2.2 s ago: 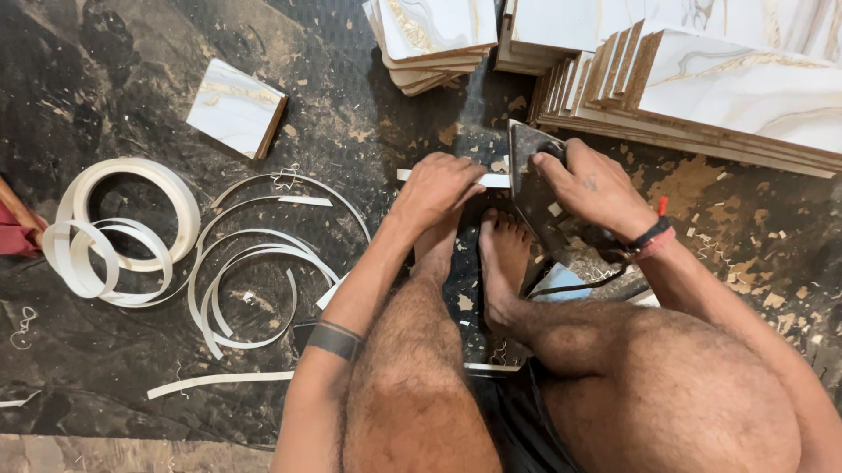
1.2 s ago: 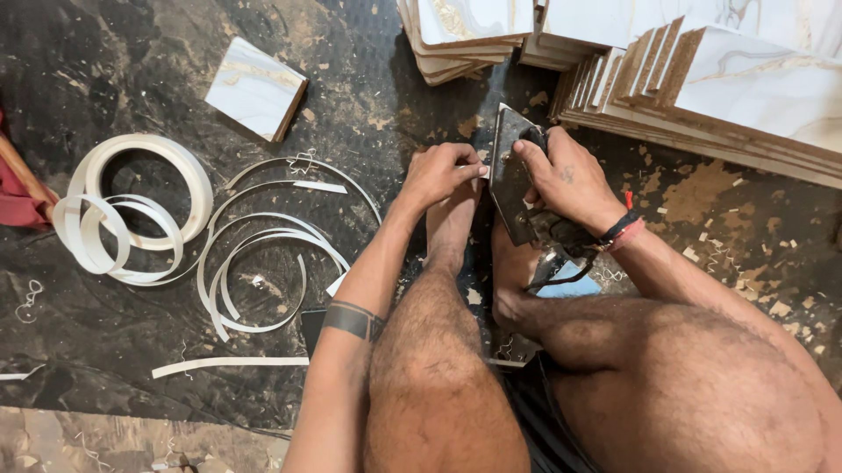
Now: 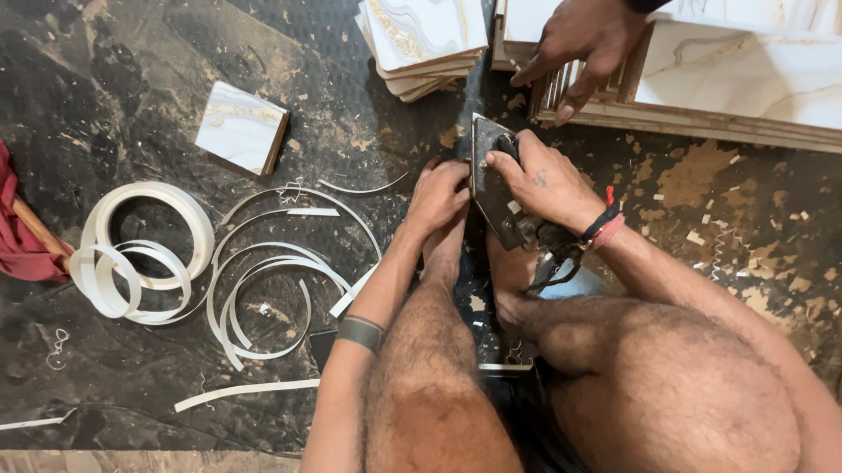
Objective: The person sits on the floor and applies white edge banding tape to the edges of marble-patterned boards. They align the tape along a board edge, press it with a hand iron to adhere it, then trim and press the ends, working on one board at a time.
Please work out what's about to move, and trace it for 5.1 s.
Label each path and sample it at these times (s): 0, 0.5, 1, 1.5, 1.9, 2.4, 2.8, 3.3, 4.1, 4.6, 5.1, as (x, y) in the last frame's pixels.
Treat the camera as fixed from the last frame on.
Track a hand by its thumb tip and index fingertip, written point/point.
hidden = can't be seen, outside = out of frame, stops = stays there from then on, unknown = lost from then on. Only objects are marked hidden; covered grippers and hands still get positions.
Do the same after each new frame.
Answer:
black hand iron: (501, 184) (551, 201) (670, 299) (682, 313) (702, 322) stops
square marble-patterned board: (450, 184) (479, 184) (491, 184) (487, 187) (491, 187) (477, 190) (468, 186) (486, 193) (469, 188) (477, 189) (459, 186)
left hand: (476, 186)/(479, 167) (478, 188)/(485, 168) (478, 202)/(475, 167) (457, 191)/(462, 174) (465, 196)/(467, 178) (462, 196)/(462, 179) (459, 194)/(457, 175) (495, 188)/(518, 153) (454, 195)/(458, 177) (442, 190)/(436, 180) (450, 191)/(451, 181)
right hand: (492, 155)/(522, 160) (549, 180)/(566, 183) (669, 284)/(666, 294) (670, 263)/(681, 258) (526, 112)/(495, 126) (475, 140)/(486, 129) (463, 137)/(467, 119) (519, 152)/(512, 136) (492, 159)/(507, 124) (408, 158)/(432, 119) (446, 147)/(466, 116)

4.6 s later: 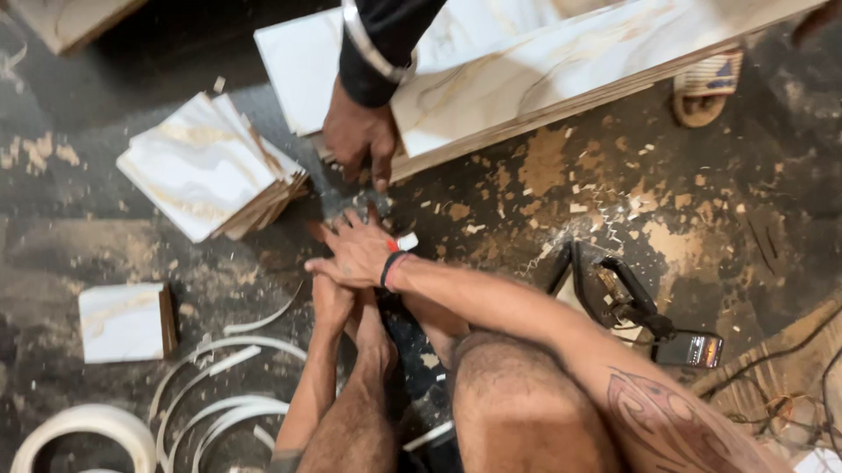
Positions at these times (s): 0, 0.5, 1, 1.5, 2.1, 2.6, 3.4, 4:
square marble-patterned board: (389, 250) (370, 257) (365, 265) (388, 257) (389, 257) (397, 254) (393, 253) (420, 256)
left hand: (358, 267)/(350, 260) (364, 266)/(361, 256) (361, 269)/(357, 257) (374, 265)/(374, 246) (376, 264)/(374, 246) (375, 264)/(377, 245) (385, 269)/(374, 250) (387, 275)/(360, 248)
right hand: (303, 264)/(311, 216) (332, 237)/(341, 199) (330, 244)/(349, 224) (380, 206)/(385, 220) (385, 199)/(387, 218) (421, 173)/(402, 200) (426, 258)/(429, 224) (445, 232)/(415, 236)

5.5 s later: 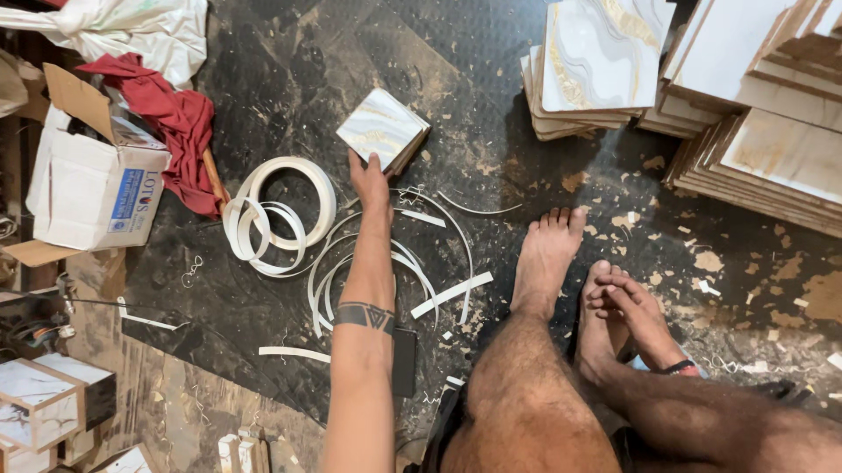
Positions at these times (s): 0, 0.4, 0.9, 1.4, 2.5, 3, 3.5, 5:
square marble-patterned board: (605, 50) (605, 50) (605, 50) (605, 50) (605, 50) (605, 50) (605, 50) (626, 245)
long white edge banding strip: (441, 208) (441, 208) (441, 208) (441, 208) (608, 231) (516, 263) (474, 244) (485, 232)
short white edge banding strip: (479, 213) (479, 213) (480, 219) (437, 379) hidden hidden hidden hidden
left hand: (371, 140)/(350, 124) (378, 150)/(353, 131) (493, 225)/(501, 211) (439, 364)/(431, 362) (541, 299)/(543, 294) (443, 257)/(441, 241) (543, 279)/(545, 262) (560, 242)/(579, 232)
right hand: (609, 283)/(595, 276) (606, 283)/(592, 278) (604, 281)/(592, 272) (610, 285)/(597, 279) (609, 275)/(609, 235) (607, 261)/(597, 256) (563, 266)/(558, 263) (567, 273)/(564, 261)

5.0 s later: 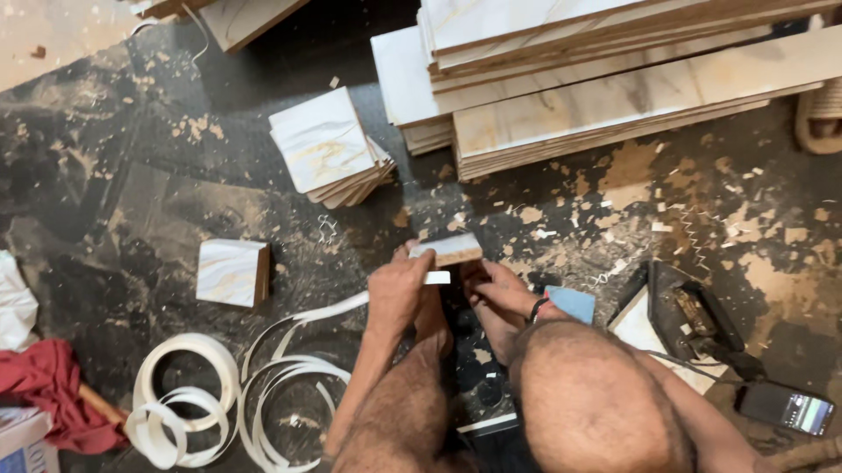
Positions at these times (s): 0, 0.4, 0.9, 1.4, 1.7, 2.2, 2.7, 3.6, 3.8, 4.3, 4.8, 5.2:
square marble-patterned board: (445, 250) (455, 239) (447, 239) (445, 250) (443, 247) (443, 249) (456, 243) stops
long white edge banding strip: (349, 304) (359, 283) (366, 287) (353, 293) (362, 271) (370, 271) (377, 286) stops
left hand: (426, 267)/(433, 251) (432, 250)/(434, 238) (444, 259)/(445, 241) (427, 267)/(412, 239) (445, 253)/(429, 231) (454, 257)/(441, 230) (449, 261)/(442, 243) (453, 259)/(446, 240) (450, 258)/(445, 248) stops
right hand: (465, 281)/(457, 273) (481, 258)/(487, 229) (480, 248)/(475, 230) (476, 247)/(467, 235) (468, 248)/(461, 227) (468, 255)/(463, 239) (494, 238)/(489, 220) (492, 236)/(487, 218) (493, 235)/(488, 219) (489, 237)/(484, 219) stops

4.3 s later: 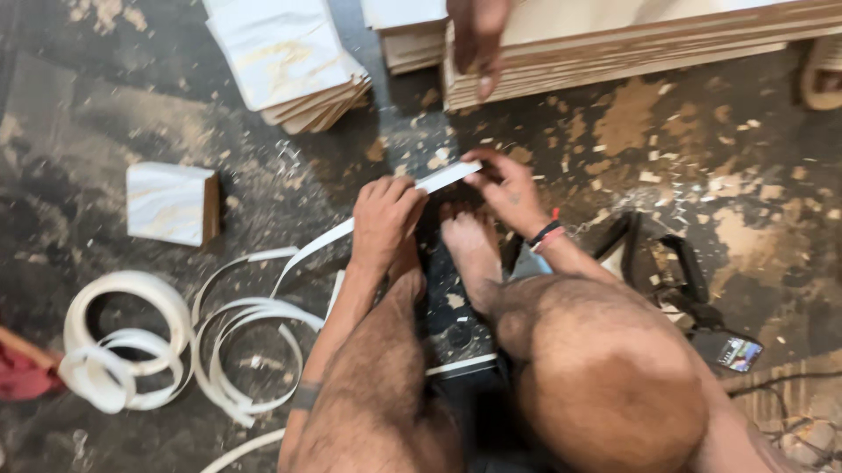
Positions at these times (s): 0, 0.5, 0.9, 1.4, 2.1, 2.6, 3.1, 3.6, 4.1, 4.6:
right hand: (469, 177)/(466, 157) (464, 180)/(462, 158) (464, 179)/(462, 157) (461, 179)/(459, 158) (579, 198)/(584, 181) (663, 236)/(665, 235) (666, 230)/(664, 249) (665, 227)/(667, 246) (662, 229)/(656, 248) (663, 230)/(656, 248)

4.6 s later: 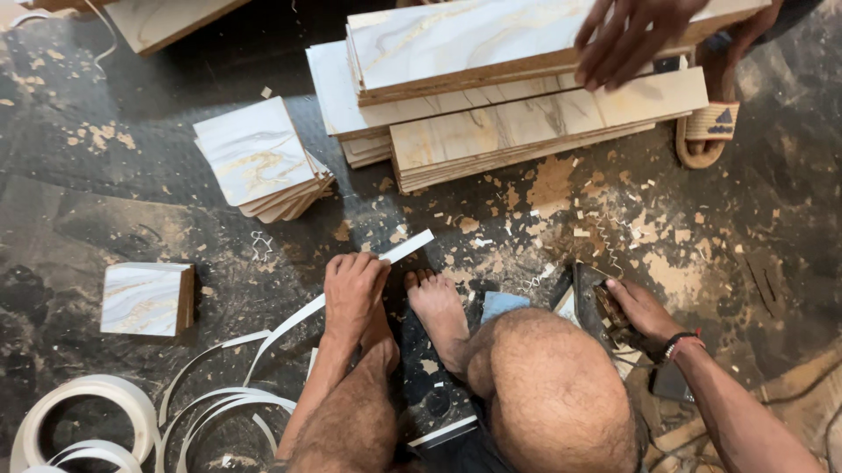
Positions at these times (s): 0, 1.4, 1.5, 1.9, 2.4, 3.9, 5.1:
black hand iron: (604, 307) (449, 237) (442, 235) (442, 233) (428, 240) (381, 258) (382, 258)
square marble-patterned board: (401, 250) (404, 251) (401, 253) (400, 254) (391, 261) (365, 280) (366, 280)
long white edge banding strip: (317, 304) (328, 297) (329, 297) (331, 297) (323, 301) (305, 315) (308, 312)
left hand: (387, 269)/(382, 264) (400, 261)/(396, 257) (402, 259)/(398, 255) (403, 259)/(399, 256) (396, 265)/(390, 260) (379, 280)/(367, 263) (378, 278)/(368, 262)
right hand: (608, 278)/(608, 296) (455, 189)/(476, 209) (438, 188)/(470, 200) (436, 183)/(470, 198) (416, 190)/(453, 203) (379, 219)/(402, 231) (378, 219)/(399, 229)

